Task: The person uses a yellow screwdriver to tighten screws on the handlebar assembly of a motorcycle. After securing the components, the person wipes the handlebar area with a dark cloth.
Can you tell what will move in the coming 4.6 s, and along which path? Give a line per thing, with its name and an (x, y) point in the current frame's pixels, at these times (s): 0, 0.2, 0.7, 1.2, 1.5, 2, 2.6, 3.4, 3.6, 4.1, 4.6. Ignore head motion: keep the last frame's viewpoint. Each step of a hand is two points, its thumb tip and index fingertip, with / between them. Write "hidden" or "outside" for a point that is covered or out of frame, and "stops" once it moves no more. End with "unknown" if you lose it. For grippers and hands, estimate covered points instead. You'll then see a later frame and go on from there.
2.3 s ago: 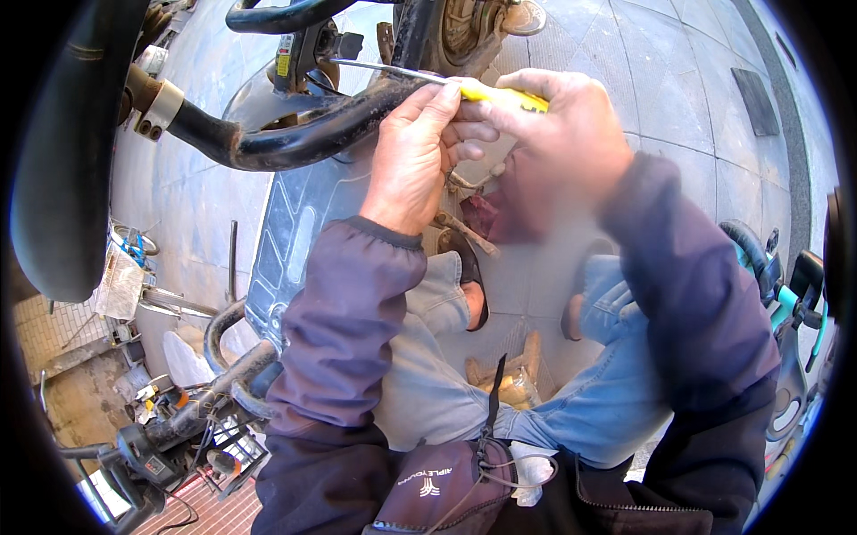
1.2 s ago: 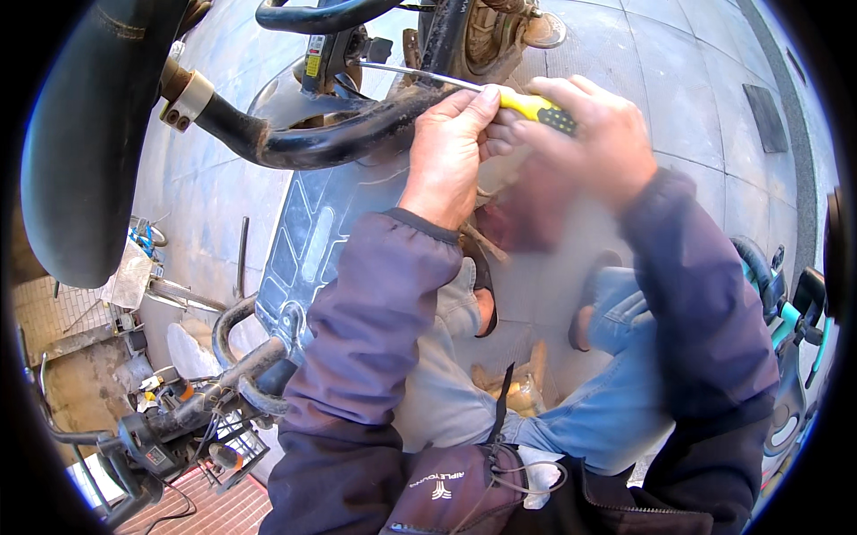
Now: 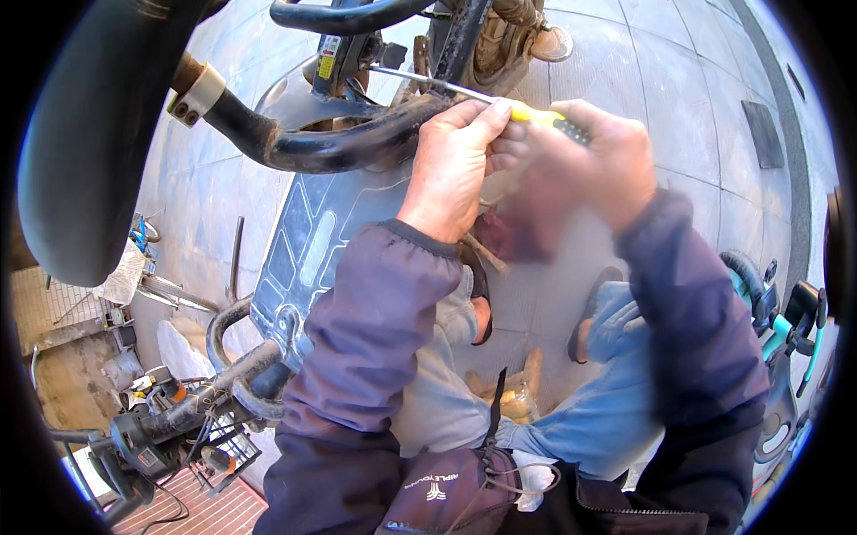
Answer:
yellow-handled screwdriver: (510, 108) (499, 107) (523, 114) (513, 90) (515, 94) stops
left hand: (498, 105)/(515, 113) (483, 101)/(502, 109) (461, 99)/(477, 107) (345, 59)/(318, 55) (346, 47)/(326, 49) stops
right hand: (536, 133)/(548, 120) (529, 127)/(545, 114) (551, 132)/(573, 124) (540, 110)/(549, 116) (545, 114)/(553, 108) (546, 115)/(552, 110) (544, 118)/(548, 118) (543, 117)/(549, 114) (544, 119)/(550, 117) (545, 117)/(550, 115) (540, 125)/(553, 115)

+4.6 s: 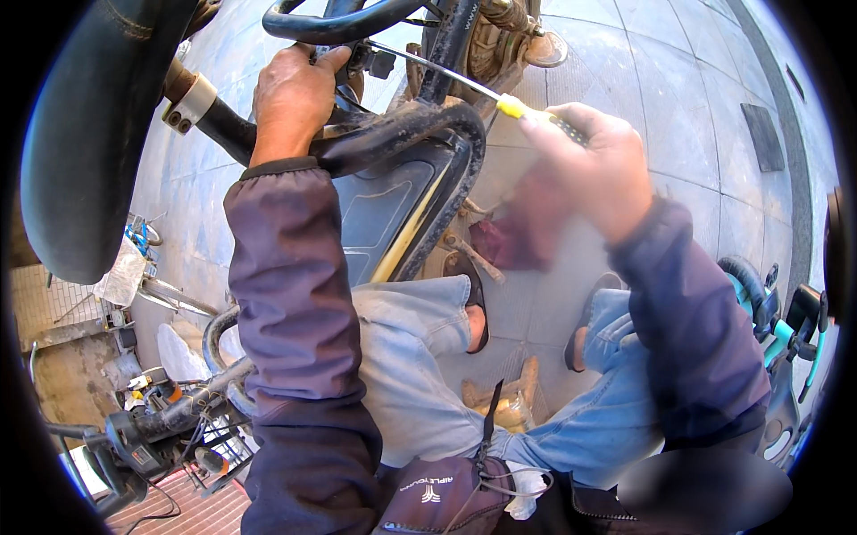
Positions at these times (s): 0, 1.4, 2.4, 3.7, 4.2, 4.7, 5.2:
yellow-handled screwdriver: (505, 103) (521, 86) (516, 83) (516, 73) (520, 73) (555, 140) (506, 164)
left hand: (339, 53)/(322, 49) (339, 53)/(321, 54) (339, 53)/(324, 57) (338, 52)/(322, 54) (338, 52)/(320, 55) (357, 67)/(342, 66) (496, 132)/(503, 165)
right hand: (530, 127)/(545, 118) (540, 114)/(547, 80) (536, 100)/(542, 76) (536, 93)/(540, 67) (537, 83)/(542, 68) (573, 156)/(569, 163) (533, 184)/(523, 187)

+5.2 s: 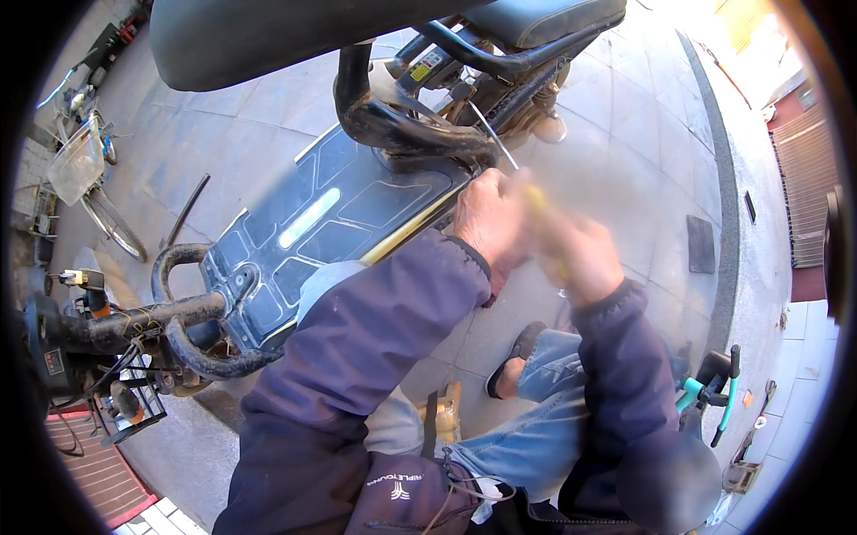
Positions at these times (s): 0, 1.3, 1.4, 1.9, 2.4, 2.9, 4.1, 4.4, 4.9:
yellow-handled screwdriver: (530, 191) (519, 182) (518, 181) (563, 140) (538, 113) (557, 134) (540, 124) (561, 136) (542, 134)
left hand: (520, 172)/(512, 197) (527, 217)/(526, 201) (530, 187)/(527, 173) (317, 79)/(315, 85) (341, 71)/(345, 76) (340, 73)/(348, 81) (342, 68)/(351, 79) (338, 69)/(347, 79) (352, 69)/(356, 75)
right hand: (549, 207)/(531, 211) (576, 158)/(561, 178) (595, 158)/(578, 172) (641, 177)/(618, 171) (600, 155)/(579, 148) (608, 182)/(586, 165) (583, 169)/(559, 152) (591, 175)/(562, 158) (572, 164)/(547, 148)

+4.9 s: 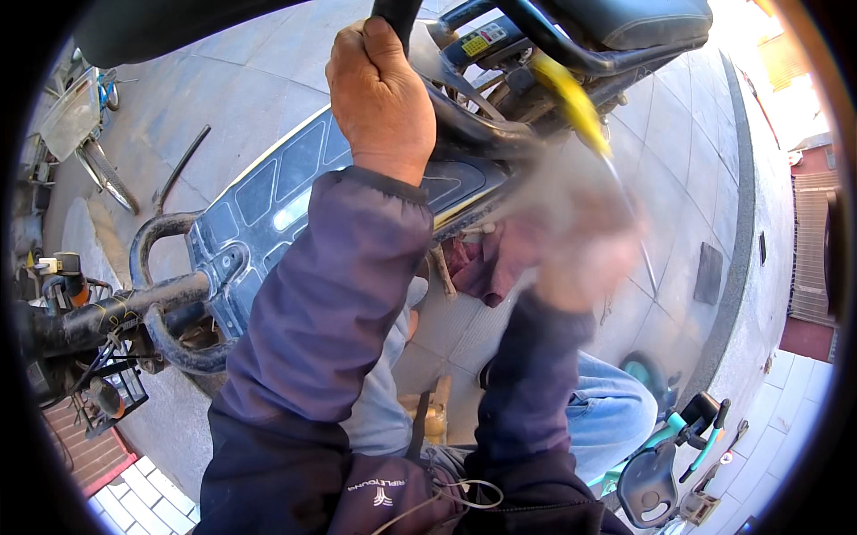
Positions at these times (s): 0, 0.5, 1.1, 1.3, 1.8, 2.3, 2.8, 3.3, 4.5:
yellow-handled screwdriver: (601, 148) (617, 146) (672, 257) (654, 287) (665, 287) (662, 289) (649, 307) (598, 280) (613, 205)
left hand: (382, 27)/(386, 37) (367, 22)/(368, 31) (495, 51)/(467, 19) (499, 47)/(468, 31) (505, 84)/(473, 17) (488, 48)/(459, 26) (582, 193)/(575, 177) (597, 214)/(595, 235) (547, 139)/(556, 171)
right hand: (629, 194)/(602, 165) (673, 204)/(639, 173) (730, 233)/(690, 242) (710, 239)/(672, 253) (721, 236)/(682, 250) (718, 233)/(680, 248) (685, 229)/(656, 258) (586, 249)/(576, 275) (620, 243)/(618, 213)

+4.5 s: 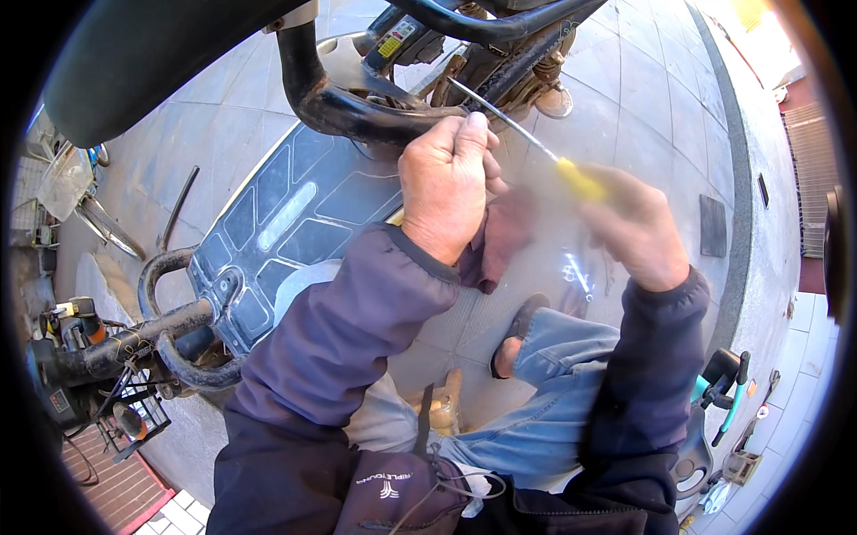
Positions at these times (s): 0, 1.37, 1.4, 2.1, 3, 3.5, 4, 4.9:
yellow-handled screwdriver: (565, 167) (676, 176) (678, 176) (670, 168) (667, 170) (601, 165) (554, 119) (551, 122)
left hand: (477, 115)/(496, 144) (521, 58)/(508, 67) (519, 55)/(509, 64) (536, 71)/(517, 38) (532, 98)/(506, 60) (534, 216)/(537, 204) (541, 235)/(535, 229) (541, 243)/(528, 239)
right hand: (577, 204)/(575, 174) (696, 206)/(689, 192) (697, 206)/(690, 193) (690, 198)/(683, 184) (684, 200)/(678, 184) (624, 206)/(621, 178) (573, 149)/(578, 131) (575, 146)/(573, 131)

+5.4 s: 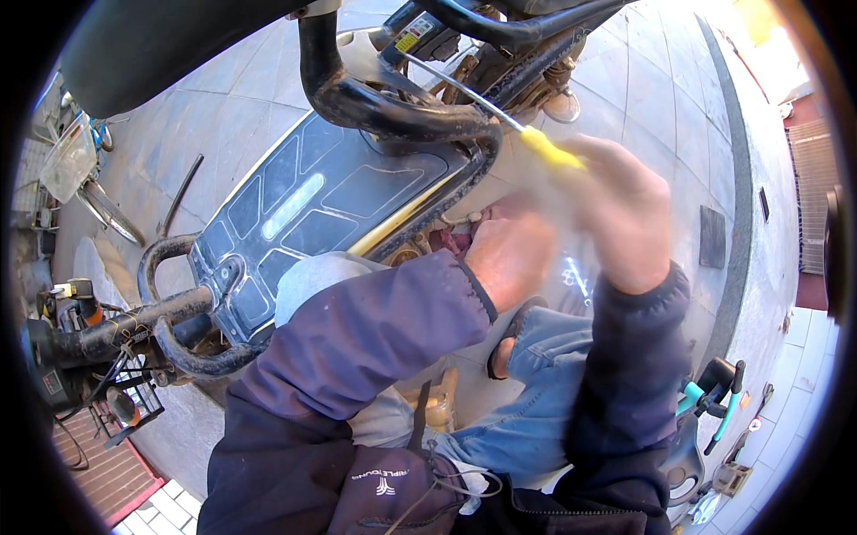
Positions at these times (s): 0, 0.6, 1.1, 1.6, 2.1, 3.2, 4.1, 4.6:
yellow-handled screwdriver: (529, 135) (523, 137) (500, 148) (512, 145) (501, 143) (496, 117) (504, 123) (513, 122)
left hand: (547, 253)/(536, 247) (540, 257)/(535, 250) (537, 260)/(538, 254) (541, 263)/(539, 262) (541, 261)/(534, 262) (529, 273)/(533, 268) (544, 277)/(543, 273) (539, 274)/(533, 272)
right hand: (566, 173)/(562, 146) (553, 171)/(549, 146) (534, 180)/(535, 152) (546, 177)/(539, 156) (534, 173)/(534, 146) (524, 146)/(517, 121) (528, 154)/(519, 137) (544, 148)/(535, 132)

